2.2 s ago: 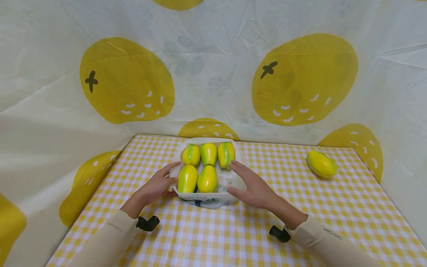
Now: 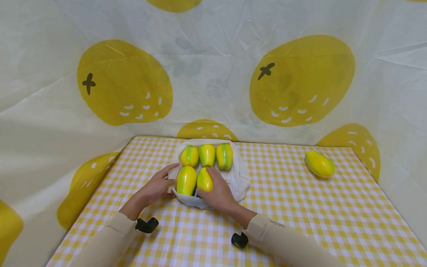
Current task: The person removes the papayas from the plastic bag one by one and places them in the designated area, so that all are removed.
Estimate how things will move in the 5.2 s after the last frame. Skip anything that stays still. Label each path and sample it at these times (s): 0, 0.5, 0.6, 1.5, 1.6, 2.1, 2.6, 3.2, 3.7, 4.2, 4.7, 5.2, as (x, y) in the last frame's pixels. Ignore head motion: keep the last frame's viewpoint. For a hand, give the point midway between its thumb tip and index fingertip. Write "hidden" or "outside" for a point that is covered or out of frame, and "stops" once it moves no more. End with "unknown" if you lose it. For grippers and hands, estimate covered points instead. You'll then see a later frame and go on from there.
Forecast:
yellow-green papaya: (206, 180) (208, 181) (209, 181) (219, 177) (220, 176) (226, 173) (236, 169) (245, 166) (251, 164) (256, 163) (260, 161) (264, 160)
right hand: (206, 179) (209, 180) (210, 180) (220, 175) (221, 174) (226, 171) (236, 167) (246, 164) (253, 162) (259, 161) (262, 160) (267, 158)

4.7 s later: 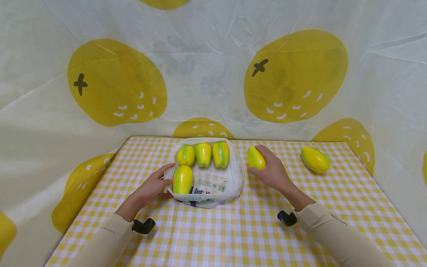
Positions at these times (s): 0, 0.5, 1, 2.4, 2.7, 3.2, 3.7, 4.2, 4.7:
yellow-green papaya: (256, 159) (260, 157) (266, 156) (280, 152) (281, 153) (284, 154) stops
right hand: (259, 157) (263, 155) (269, 153) (282, 151) (284, 151) (287, 151) stops

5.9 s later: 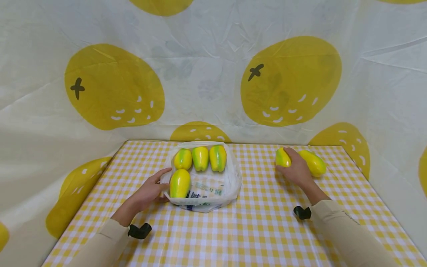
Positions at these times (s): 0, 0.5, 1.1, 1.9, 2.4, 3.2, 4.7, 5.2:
right hand: (286, 157) (287, 158) (287, 159) (285, 159) (283, 158) (280, 157) (259, 157) (253, 161)

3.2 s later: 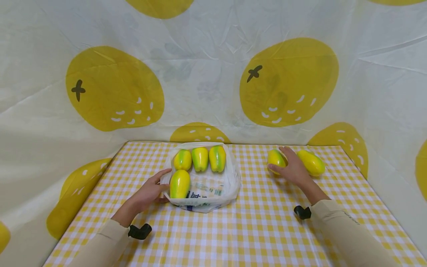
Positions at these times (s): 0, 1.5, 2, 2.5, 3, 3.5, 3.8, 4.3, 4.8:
right hand: (279, 157) (258, 157) (252, 161) (245, 163) unknown

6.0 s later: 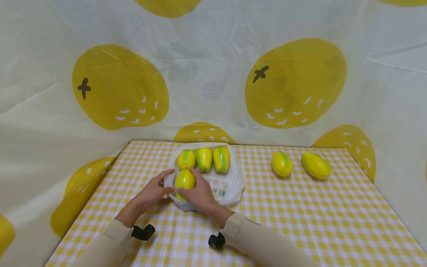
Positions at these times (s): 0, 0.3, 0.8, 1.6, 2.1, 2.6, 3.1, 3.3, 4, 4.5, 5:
yellow-green papaya: (185, 184) (186, 184) (192, 184) (199, 178) (204, 173) (210, 168) (219, 165) (221, 164) (229, 162) (237, 159) (241, 158)
right hand: (187, 178) (187, 179) (192, 178) (201, 171) (205, 165) (212, 160) (221, 157) (223, 156) (231, 153) (241, 150) (245, 150)

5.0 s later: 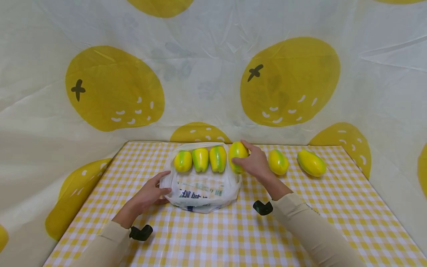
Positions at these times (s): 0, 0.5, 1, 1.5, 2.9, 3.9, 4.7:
yellow-green papaya: (238, 157) (242, 157) (246, 156) (248, 156) (252, 157) (252, 158) (251, 160)
right hand: (242, 149) (246, 149) (249, 147) (251, 148) (256, 149) stops

